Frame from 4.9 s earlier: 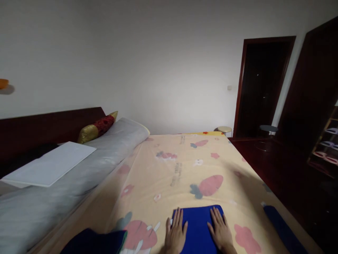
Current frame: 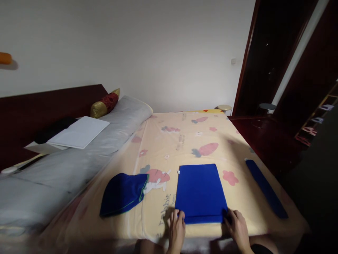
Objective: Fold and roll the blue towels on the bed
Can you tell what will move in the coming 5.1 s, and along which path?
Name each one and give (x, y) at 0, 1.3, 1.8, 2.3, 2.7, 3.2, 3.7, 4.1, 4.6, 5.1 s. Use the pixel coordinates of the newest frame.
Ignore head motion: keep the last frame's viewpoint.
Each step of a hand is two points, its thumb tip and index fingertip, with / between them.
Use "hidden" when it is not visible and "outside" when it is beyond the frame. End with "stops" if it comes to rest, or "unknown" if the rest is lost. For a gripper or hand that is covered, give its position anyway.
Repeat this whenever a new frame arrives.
left hand: (179, 220)/(184, 215) (175, 228)/(179, 223) (173, 228)/(178, 223) (173, 227)/(177, 221) (172, 225)/(176, 220) (172, 224)/(175, 221) (192, 225)/(198, 221) (188, 225)/(191, 222) (197, 221)/(202, 210) (191, 218)/(192, 206)
right hand: (225, 218)/(226, 214) (228, 225)/(225, 214) (231, 217)/(232, 219) (231, 226)/(224, 217) (230, 220)/(227, 215) (230, 218)/(229, 211) (211, 223)/(210, 220) (216, 221)/(214, 221) (207, 223)/(199, 215) (212, 222)/(205, 211)

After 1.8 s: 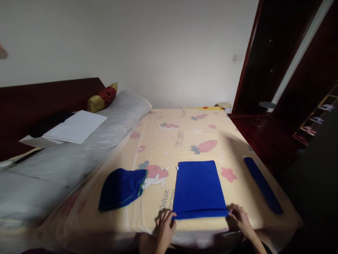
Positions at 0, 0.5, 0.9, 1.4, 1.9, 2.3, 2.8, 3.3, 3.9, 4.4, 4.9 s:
left hand: (171, 222)/(176, 217) (171, 221)/(176, 215) (170, 219)/(175, 215) (170, 218)/(174, 216) (190, 220)/(196, 216) (186, 219)/(189, 216) (196, 216)/(200, 206) (190, 213)/(191, 201) (194, 213)/(195, 201) (180, 213)/(179, 201) (176, 218)/(183, 209)
right hand: (229, 213)/(230, 214) (228, 221)/(222, 212) (227, 215)/(225, 211) (228, 213)/(226, 206) (209, 217)/(208, 215) (213, 216)/(212, 216) (205, 218)/(197, 210) (210, 217)/(203, 206) (208, 212)/(206, 200) (218, 210)/(218, 199) (223, 215)/(219, 207)

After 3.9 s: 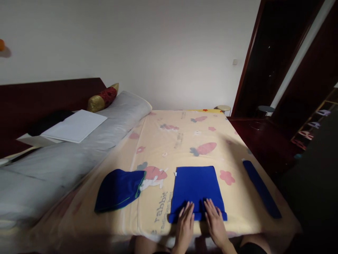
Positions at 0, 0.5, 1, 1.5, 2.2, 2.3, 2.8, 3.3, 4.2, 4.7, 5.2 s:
left hand: (192, 217)/(194, 204) (177, 216)/(177, 204) (174, 221)/(181, 212) (174, 216)/(178, 206) (189, 214)/(196, 203) (196, 213)/(201, 201) (176, 213)/(177, 202) (173, 214)/(179, 207) (184, 210)/(190, 198) (181, 208)/(183, 196) (176, 216)/(178, 206)
right hand: (206, 216)/(204, 203) (216, 213)/(216, 202) (221, 219)/(218, 211) (222, 212)/(217, 205) (206, 214)/(205, 201) (200, 215)/(197, 203) (220, 212)/(218, 202) (219, 212)/(218, 209) (204, 211)/(201, 199) (214, 205)/(215, 195) (219, 217)/(219, 205)

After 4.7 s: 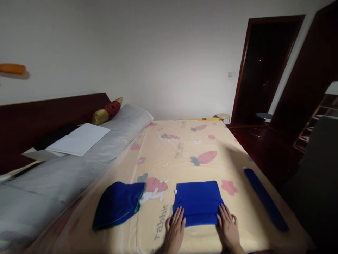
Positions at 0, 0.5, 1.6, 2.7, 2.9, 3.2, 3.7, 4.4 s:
left hand: (182, 222)/(185, 209) (177, 232)/(180, 220) (178, 233)/(180, 219) unknown
right hand: (217, 218)/(219, 207) (224, 232)/(222, 218) (225, 231)/(223, 216) (224, 229)/(222, 215) (222, 224)/(220, 214) (224, 217)/(222, 218) (217, 220)/(214, 210) (220, 219)/(218, 209)

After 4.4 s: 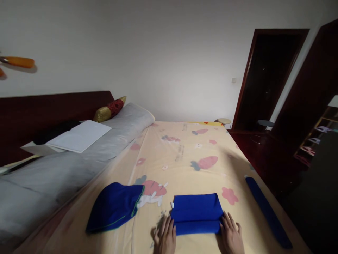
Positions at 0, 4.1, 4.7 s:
plain blue towel with white tag: (196, 214) (195, 222) (196, 219)
left hand: (172, 230)/(175, 218) (186, 225)/(189, 215) (191, 220)/(193, 208)
right hand: (220, 230)/(218, 219) (211, 221)/(210, 213) (202, 219)/(202, 210)

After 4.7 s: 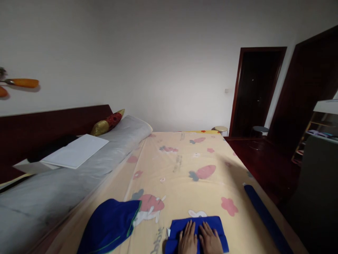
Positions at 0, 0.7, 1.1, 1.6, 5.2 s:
plain blue towel with white tag: (196, 234) (197, 236) (196, 229) (196, 224) (261, 211)
right hand: (203, 234)/(202, 223) (222, 246)/(218, 236) (217, 235)/(214, 231) (197, 230)/(197, 217) (259, 188)/(261, 183)

